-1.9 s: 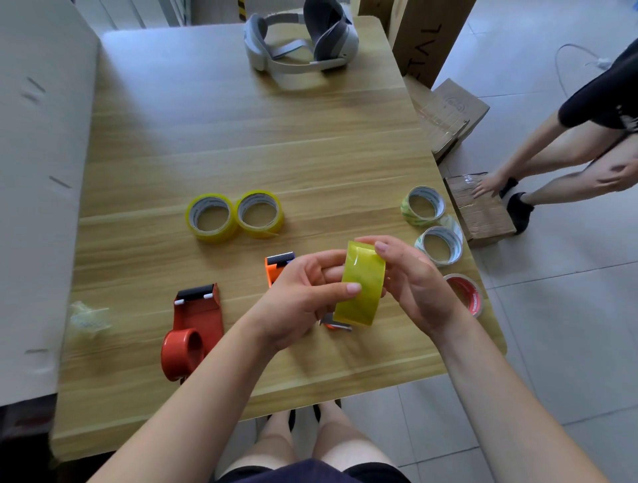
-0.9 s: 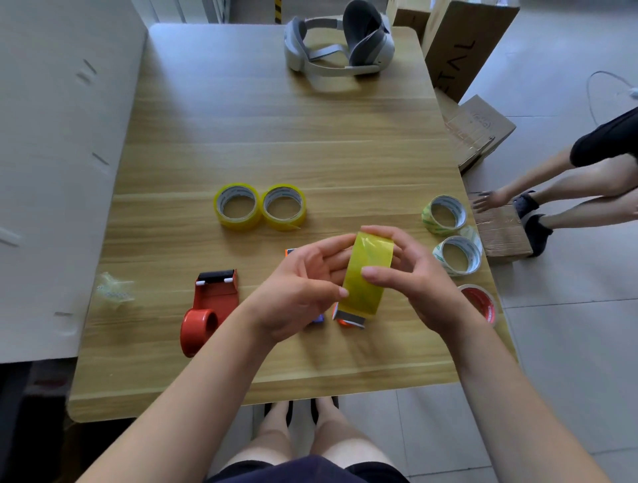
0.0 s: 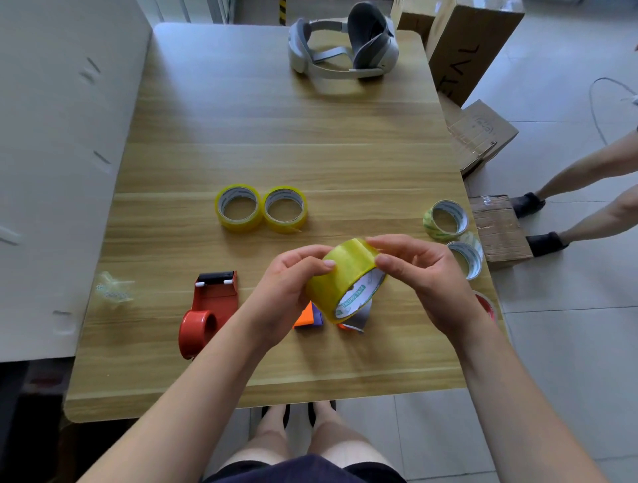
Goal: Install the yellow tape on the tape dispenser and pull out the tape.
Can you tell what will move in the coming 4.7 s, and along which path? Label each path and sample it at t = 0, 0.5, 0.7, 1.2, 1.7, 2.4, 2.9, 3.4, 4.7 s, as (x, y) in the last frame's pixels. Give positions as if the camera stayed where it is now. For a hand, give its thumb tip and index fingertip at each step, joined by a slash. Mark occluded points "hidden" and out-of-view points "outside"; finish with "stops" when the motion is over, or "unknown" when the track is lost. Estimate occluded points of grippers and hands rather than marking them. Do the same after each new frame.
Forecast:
yellow tape roll: (346, 280) (344, 280) (336, 288) (353, 268) (349, 265) (330, 291) (329, 288) (331, 289) (318, 300)
left hand: (337, 272)/(350, 262) (321, 270)/(339, 268) (319, 257)/(328, 262) (322, 252)/(329, 261) (356, 291)/(359, 284) (342, 312)/(346, 297) (346, 322)/(344, 314) (347, 329)/(351, 317) (342, 333)/(348, 321)
right hand: (379, 263)/(363, 243) (378, 271)/(366, 246) (375, 282)/(353, 264) (362, 242)/(339, 252) (345, 271)/(336, 246) (340, 279)/(338, 264) (350, 277)/(340, 259) (354, 279)/(343, 262) (346, 325)/(326, 286)

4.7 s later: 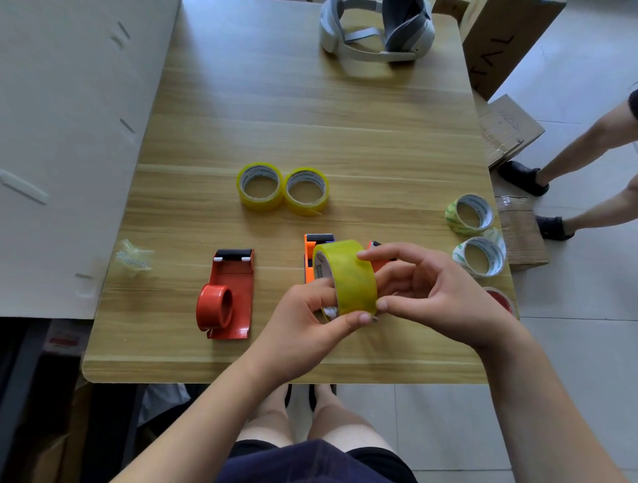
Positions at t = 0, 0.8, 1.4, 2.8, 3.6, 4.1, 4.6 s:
yellow tape roll: (345, 280) (352, 274) (374, 267) (437, 275) (420, 313) (408, 306) (423, 314)
orange and grey tape dispenser: (378, 298) (378, 298) (378, 298) (378, 298) (378, 298) (383, 283) (390, 279)
left hand: (367, 314)/(373, 304) (373, 314)/(371, 310) (385, 308)/(367, 309) (430, 284)/(427, 276) (412, 259)/(427, 247) (360, 292)/(364, 292) (364, 275)/(372, 278)
right hand: (373, 306)/(357, 265) (364, 273)/(364, 262) (395, 261)/(401, 267) (468, 272)/(470, 274) (420, 330)/(419, 309) (403, 319)/(411, 302) (416, 324)/(427, 310)

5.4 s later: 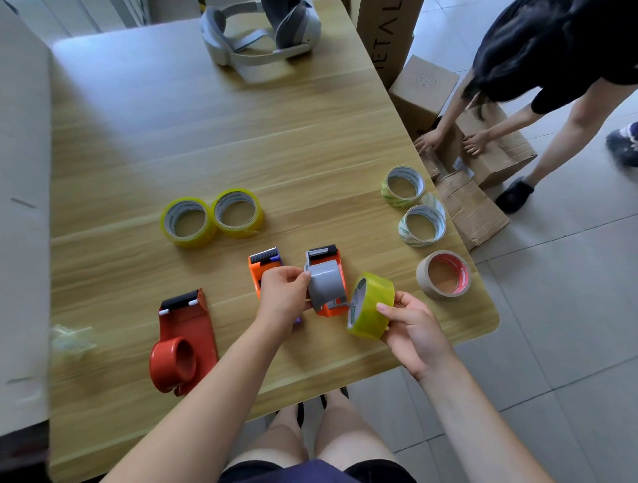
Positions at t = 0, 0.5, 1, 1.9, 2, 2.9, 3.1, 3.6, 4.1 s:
yellow tape roll: (371, 305) (377, 301) (371, 296) (350, 288) (349, 294) (328, 316) (330, 316) (324, 312) (311, 301)
orange and grey tape dispenser: (327, 282) (327, 274) (331, 276) (326, 294) (327, 298) (327, 286) (324, 284) (319, 282) (307, 271)
left hand: (307, 272)/(316, 277) (306, 264)/(316, 270) (307, 265)/(315, 269) (312, 272)/(319, 273) (316, 275)/(324, 277) (326, 335)/(334, 308) (332, 329)/(336, 307) (340, 308)/(342, 299) (325, 298)/(328, 295)
right hand: (373, 309)/(371, 293) (384, 305)/(376, 284) (375, 298)/(371, 280) (345, 299)/(359, 274) (348, 300)/(362, 263) (328, 321)/(326, 299) (332, 320)/(328, 302) (325, 284)/(330, 289) (329, 244)/(328, 248)

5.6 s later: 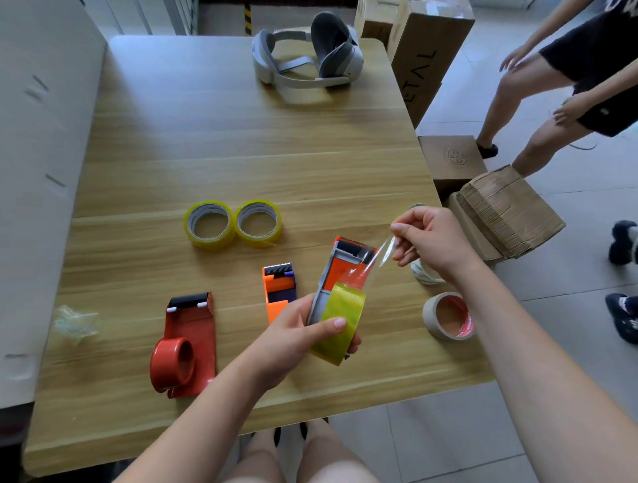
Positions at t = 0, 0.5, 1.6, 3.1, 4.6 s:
yellow tape roll: (338, 323) (344, 327) (264, 170) hidden (396, 164)
orange and grey tape dispenser: (341, 281) (349, 283) (281, 84) hidden (390, 142)
left hand: (350, 324)/(353, 313) (353, 331)/(359, 321) (277, 171)/(296, 189) unknown
right hand: (395, 228)/(394, 232) (372, 215)/(372, 221) outside outside (377, 256)/(380, 257)

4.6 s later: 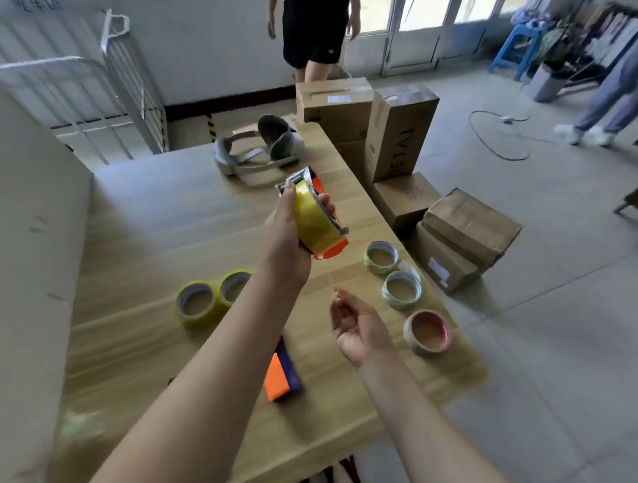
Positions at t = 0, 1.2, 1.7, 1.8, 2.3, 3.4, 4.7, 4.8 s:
yellow tape roll: (316, 219) (318, 316) (321, 322) (322, 323) (321, 324) (311, 325) stops
orange and grey tape dispenser: (311, 204) (313, 300) (311, 305) (310, 305) (311, 306) (302, 307) stops
yellow tape roll: (237, 289) (237, 289) (237, 289) (237, 289) (237, 289) (237, 289) (267, 337) (265, 348)
orange and blue tape dispenser: (280, 371) (280, 371) (280, 371) (280, 371) (280, 371) (280, 371) (254, 360) (253, 361)
left hand: (297, 185)/(315, 191) (311, 292)/(321, 298) (315, 304)/(324, 306) (318, 305)/(326, 309) (313, 305)/(309, 321) (256, 384)/(254, 392) (241, 363)/(245, 363) (241, 362)/(245, 361)
right hand: (331, 291)/(336, 291) (342, 367)/(337, 373) (339, 372)/(335, 378) (342, 372)/(338, 379) (347, 383)/(351, 395) (251, 385)/(258, 381) (263, 336)/(266, 334) (264, 344)/(265, 343)

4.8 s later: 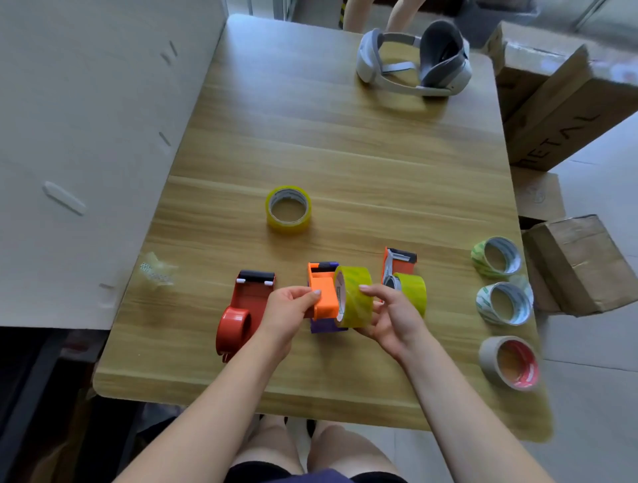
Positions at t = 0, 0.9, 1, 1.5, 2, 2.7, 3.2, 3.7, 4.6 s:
yellow tape roll: (353, 297) (342, 310) (342, 309) (335, 309) (331, 307) (332, 320) (332, 320) (334, 315) (338, 317)
orange and blue tape dispenser: (324, 296) (323, 291) (323, 292) (329, 294) (328, 292) (331, 298) (340, 295) stops
left hand: (318, 294)/(320, 295) (319, 301)/(324, 293) (318, 303)/(322, 291) (314, 298)/(332, 303) (329, 327)/(326, 303) (335, 331)/(325, 321) (330, 334)/(323, 317) (334, 328)/(325, 308) (336, 333)/(327, 310)
right hand: (353, 293)/(352, 291) (342, 302)/(343, 305) (341, 302)/(344, 304) (335, 298)/(330, 298) (333, 353)/(337, 299) (353, 280)/(347, 281) (367, 245)/(362, 248) (378, 248)/(373, 252) (364, 235)/(361, 238)

